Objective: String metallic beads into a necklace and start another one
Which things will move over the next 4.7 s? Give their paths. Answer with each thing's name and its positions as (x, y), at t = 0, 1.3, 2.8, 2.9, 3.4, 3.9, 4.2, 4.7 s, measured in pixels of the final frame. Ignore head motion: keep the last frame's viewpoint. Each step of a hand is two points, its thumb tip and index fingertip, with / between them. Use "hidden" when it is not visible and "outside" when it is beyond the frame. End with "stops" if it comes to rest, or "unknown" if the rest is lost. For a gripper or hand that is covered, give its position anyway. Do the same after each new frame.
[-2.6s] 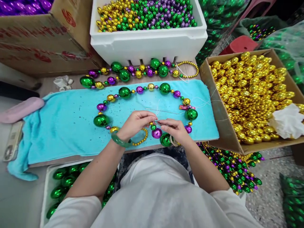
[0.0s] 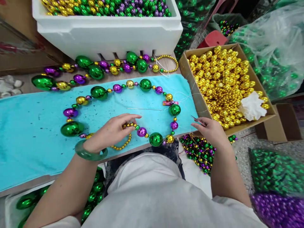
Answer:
large green, purple and gold bead necklace: (124, 113) (121, 110) (125, 111) (125, 110) (121, 113) (119, 115) stops
small scissors with wrapped handles: (200, 123) (190, 119) stops
pink lighter: (170, 103) (144, 108) (139, 117) (139, 116) (144, 106) (146, 112) stops
left hand: (138, 127)/(142, 118) (125, 122)/(123, 119) (127, 120)/(124, 115) (128, 119)/(126, 114) (132, 118)/(128, 108) (135, 117)/(132, 114) stops
right hand: (191, 122)/(193, 121) (139, 117)/(137, 113) (128, 123)/(133, 122) (128, 121)/(134, 120) (141, 107)/(139, 111) (141, 103)/(144, 114) (139, 104)/(145, 114) (139, 107)/(146, 115)

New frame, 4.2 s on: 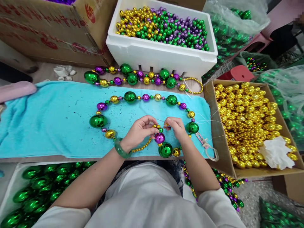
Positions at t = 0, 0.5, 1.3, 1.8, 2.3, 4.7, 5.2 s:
large green, purple and gold bead necklace: (145, 123) (145, 124) (145, 123) (145, 123) (147, 122) hidden outside
pink lighter: (167, 126) (166, 125) (164, 126) (164, 127) (167, 115) (172, 118) (172, 118)
right hand: (166, 118)/(166, 128) (163, 120)/(166, 129) (163, 121)/(165, 129) (162, 122)/(166, 130) (165, 113)/(166, 120) unknown

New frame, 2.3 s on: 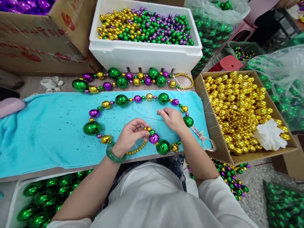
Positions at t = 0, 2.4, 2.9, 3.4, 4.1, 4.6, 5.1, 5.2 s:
large green, purple and gold bead necklace: (139, 122) hidden outside (235, 188) hidden hidden hidden hidden
pink lighter: (160, 113) (167, 115) stops
long beading needle with thread: hidden (150, 114) hidden hidden (151, 119) (152, 120) stops

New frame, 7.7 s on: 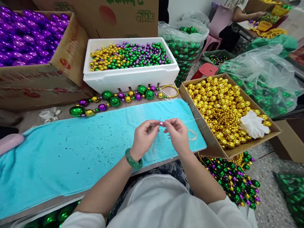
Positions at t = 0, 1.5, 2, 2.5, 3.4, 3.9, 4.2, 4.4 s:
long beading needle with thread: (157, 134) (154, 132) (145, 130) (129, 124) (137, 129) (136, 128) (141, 129) (144, 129)
left hand: (158, 125)/(160, 123) (155, 130)/(157, 129) (148, 127)/(151, 125) (132, 123)/(134, 117) (148, 130)/(147, 129) (146, 128)/(144, 126) unknown
right hand: (165, 121)/(166, 124) (157, 125)/(158, 126) (183, 110)/(181, 113) outside (207, 107)/(207, 104) (206, 95)/(208, 95) (206, 78)/(209, 76) (202, 83)/(203, 84)

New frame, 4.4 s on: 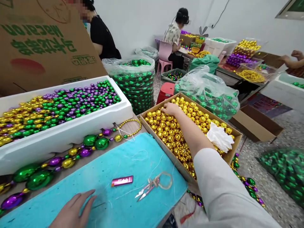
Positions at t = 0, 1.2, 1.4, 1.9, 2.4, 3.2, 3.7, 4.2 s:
pair of large gold beads: hidden hidden hidden (152, 131) outside outside stops
handful of three large gold beads: hidden hidden hidden (185, 132) (95, 179) (46, 210) (51, 207) (49, 208)
left hand: (95, 196)/(96, 191) (163, 125)/(160, 115) (164, 123)/(162, 116) (157, 131)/(155, 124) outside/(16, 222) outside/(6, 225) outside outside
right hand: (162, 109)/(164, 108) (172, 141)/(172, 136) (173, 137)/(173, 131) (188, 122)/(178, 125) (74, 182)/(84, 176) (21, 204)/(36, 194) (52, 192)/(66, 178) (51, 200)/(57, 188)

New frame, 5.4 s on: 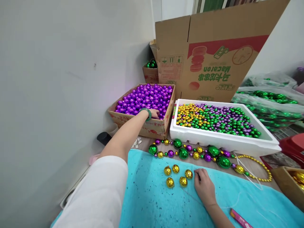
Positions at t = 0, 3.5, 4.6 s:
right hand: (195, 173)/(193, 173) (151, 114)/(153, 111) (157, 185)/(162, 170)

